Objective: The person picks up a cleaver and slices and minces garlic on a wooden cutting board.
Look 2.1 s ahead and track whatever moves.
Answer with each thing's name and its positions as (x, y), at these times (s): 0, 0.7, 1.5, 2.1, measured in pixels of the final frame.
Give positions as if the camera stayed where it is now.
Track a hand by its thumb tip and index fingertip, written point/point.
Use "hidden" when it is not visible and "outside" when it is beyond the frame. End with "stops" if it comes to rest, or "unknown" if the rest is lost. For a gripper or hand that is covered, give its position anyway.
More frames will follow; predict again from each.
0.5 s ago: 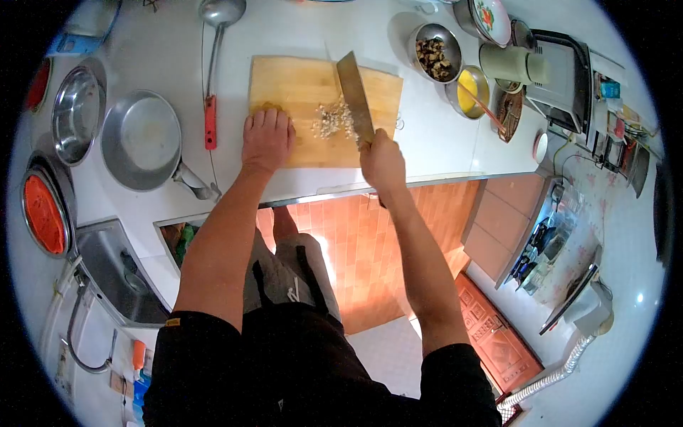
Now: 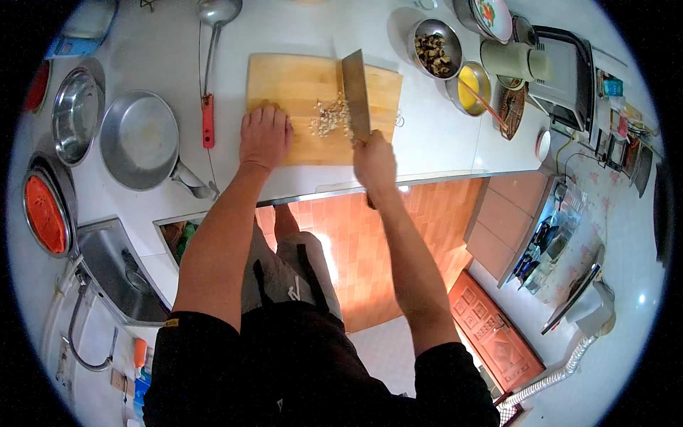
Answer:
right hand: (360, 141)/(367, 144) (362, 138)/(371, 142) (371, 139)/(382, 141) (356, 143)/(363, 149)

